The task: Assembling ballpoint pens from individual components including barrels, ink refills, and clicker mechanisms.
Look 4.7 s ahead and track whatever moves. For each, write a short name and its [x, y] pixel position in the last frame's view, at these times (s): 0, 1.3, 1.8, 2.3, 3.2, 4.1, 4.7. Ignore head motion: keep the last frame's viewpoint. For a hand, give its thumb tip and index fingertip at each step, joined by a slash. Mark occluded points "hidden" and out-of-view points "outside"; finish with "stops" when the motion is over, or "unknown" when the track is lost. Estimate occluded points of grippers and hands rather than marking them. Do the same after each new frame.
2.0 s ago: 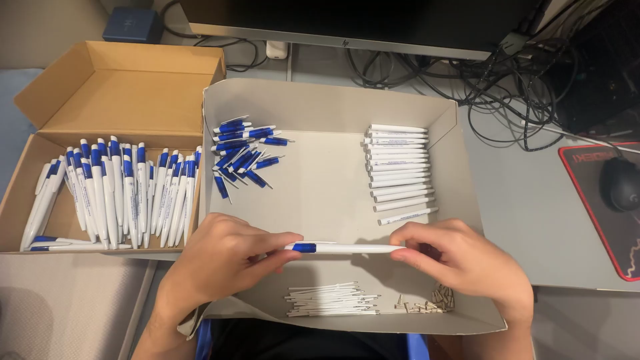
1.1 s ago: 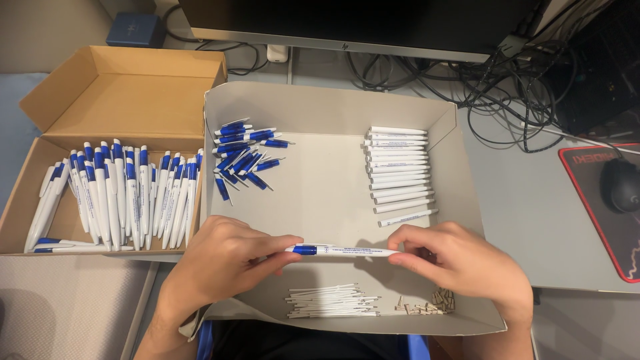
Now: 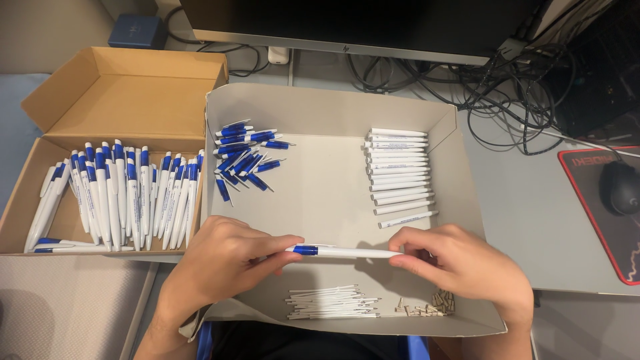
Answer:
left hand: [294, 256]/[299, 246] [293, 255]/[300, 246] [295, 254]/[300, 245] [293, 253]/[299, 247] [296, 251]/[273, 271] stops
right hand: [394, 260]/[398, 262] [395, 257]/[384, 259] [397, 257]/[386, 256] [402, 250]/[404, 256] [396, 252]/[395, 247] [398, 251]/[401, 254] [398, 253]/[399, 250]

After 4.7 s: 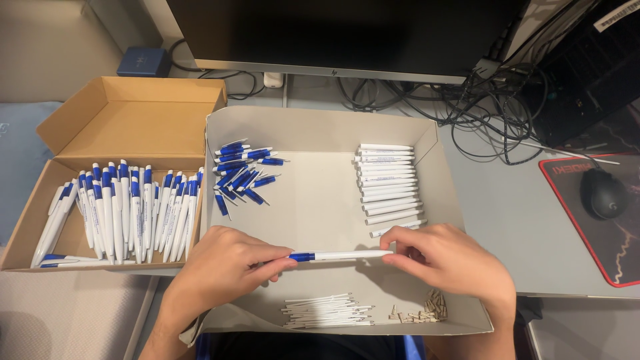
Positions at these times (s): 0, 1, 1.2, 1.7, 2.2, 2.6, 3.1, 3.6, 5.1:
white pen barrel: [355, 255] [358, 256] [358, 253] [363, 244] [383, 218] [403, 206] [401, 210] [386, 216] [380, 229]
blue pen top with clip: [299, 257] [301, 256] [300, 254] [293, 240] [291, 240] [358, 255] [426, 282] [429, 291] hidden
left hand: [292, 258]/[272, 276] [292, 259]/[272, 276] [291, 258]/[289, 258] [285, 249]/[283, 239] [276, 248]/[276, 235] [337, 252]/[321, 250] [393, 260]/[397, 275] [416, 288]/[423, 294] [213, 163]/[219, 158]
right hand: [387, 257]/[389, 255] [387, 259]/[395, 258] [390, 255]/[393, 256] [396, 245]/[396, 253] [417, 230]/[410, 241] [434, 222]/[422, 231] [438, 223]/[427, 231] [427, 227]/[418, 236] [422, 234]/[417, 244]

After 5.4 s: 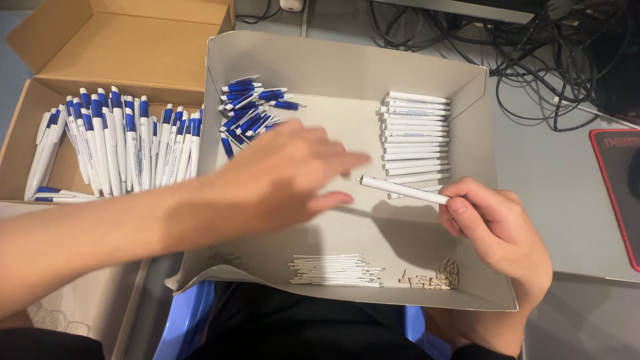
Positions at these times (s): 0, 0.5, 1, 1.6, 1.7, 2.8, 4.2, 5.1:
white pen barrel: [405, 190] [402, 214] [415, 200] [445, 176] [446, 162] [402, 160] [415, 99] [418, 98]
thin white ink refill: hidden hidden [371, 204] [349, 196] [344, 205] [336, 253] stops
left hand: [350, 205]/[372, 159] [361, 213]/[353, 218] [320, 191]/[327, 209] [272, 196]/[285, 218] [276, 202]/[286, 221] [296, 192]/[302, 213] [283, 188]/[293, 203] [231, 220]/[246, 240]
right hand: [455, 201]/[445, 210] [417, 226]/[400, 205] [435, 205]/[418, 197] [459, 179]/[444, 172] [458, 170]/[446, 160] [411, 162]/[400, 155] [425, 106]/[437, 110] [414, 151]/[412, 139]

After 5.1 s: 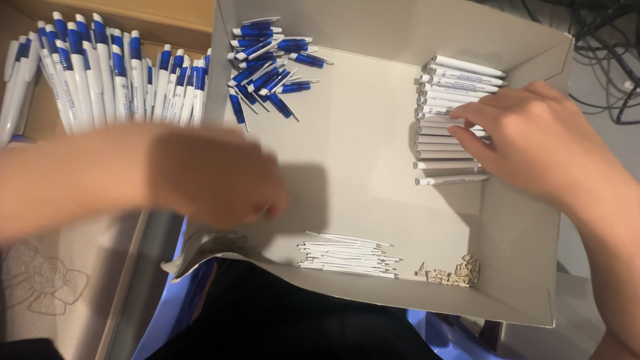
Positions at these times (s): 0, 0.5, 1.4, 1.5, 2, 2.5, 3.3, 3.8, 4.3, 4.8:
white pen barrel: hidden hidden hidden outside [413, 182] [408, 181] [403, 188] [407, 194] [404, 188] [404, 188]
blue pen top with clip: hidden hidden hidden outside [346, 164] [349, 174] [348, 183] [352, 191] [344, 178] [341, 178]
left hand: [242, 195]/[257, 217] [144, 39]/[100, 45] unknown
right hand: [461, 132]/[459, 117] [462, 167]/[461, 160] outside [505, 312]/[478, 301] [440, 197]/[419, 181] [445, 191]/[433, 197] [442, 191]/[430, 206] [438, 197]/[430, 205] [441, 195]/[431, 206] [445, 194]/[440, 208]

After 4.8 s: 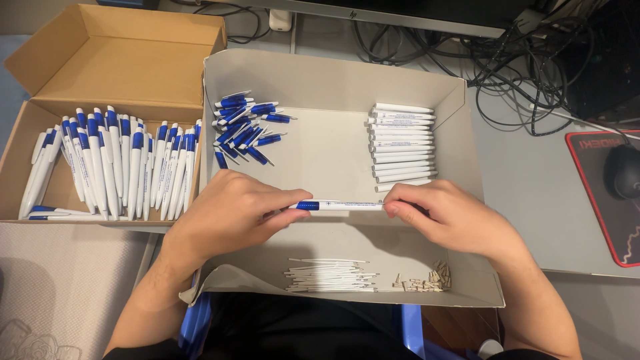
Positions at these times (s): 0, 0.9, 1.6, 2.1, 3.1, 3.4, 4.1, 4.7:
left hand: [303, 210]/[296, 211] [302, 210]/[286, 215] [302, 210]/[286, 214] [303, 211]/[282, 215] [303, 212]/[284, 217] [303, 212]/[283, 218] [302, 211]/[289, 218] [302, 211]/[290, 218]
right hand: [392, 206]/[393, 220] [388, 213]/[387, 212] [389, 210]/[381, 207] [389, 214]/[388, 212] [389, 214]/[386, 216] stops

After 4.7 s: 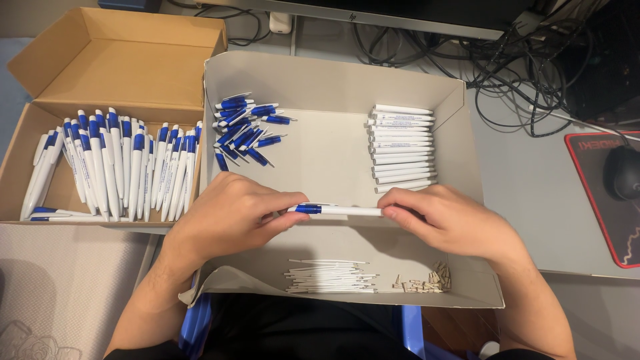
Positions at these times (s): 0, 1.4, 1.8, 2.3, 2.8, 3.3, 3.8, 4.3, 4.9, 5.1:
white pen barrel: [359, 211] [362, 211] [360, 211] [360, 211] [360, 212] [363, 210] [365, 200] [368, 194] [401, 153] [400, 154]
blue pen top with clip: [307, 208] [308, 208] [308, 207] [308, 208] [308, 209] [310, 206] [309, 194] [297, 186] [305, 198] [339, 222]
left hand: [301, 212]/[290, 218] [301, 210]/[287, 217] [301, 210]/[287, 218] [303, 211]/[290, 217] [302, 212]/[289, 218] [299, 210]/[302, 211] [297, 194]/[308, 191] [284, 195]/[297, 182] [288, 199]/[298, 189] [301, 215]/[325, 215]
right hand: [389, 213]/[384, 218] [386, 221]/[391, 216] [388, 217]/[387, 219] [387, 217]/[383, 221] [387, 217]/[381, 221] [387, 219]/[388, 215] [392, 211]/[387, 211] [397, 206]/[388, 208] [422, 175]/[420, 177] [421, 175]/[419, 178]

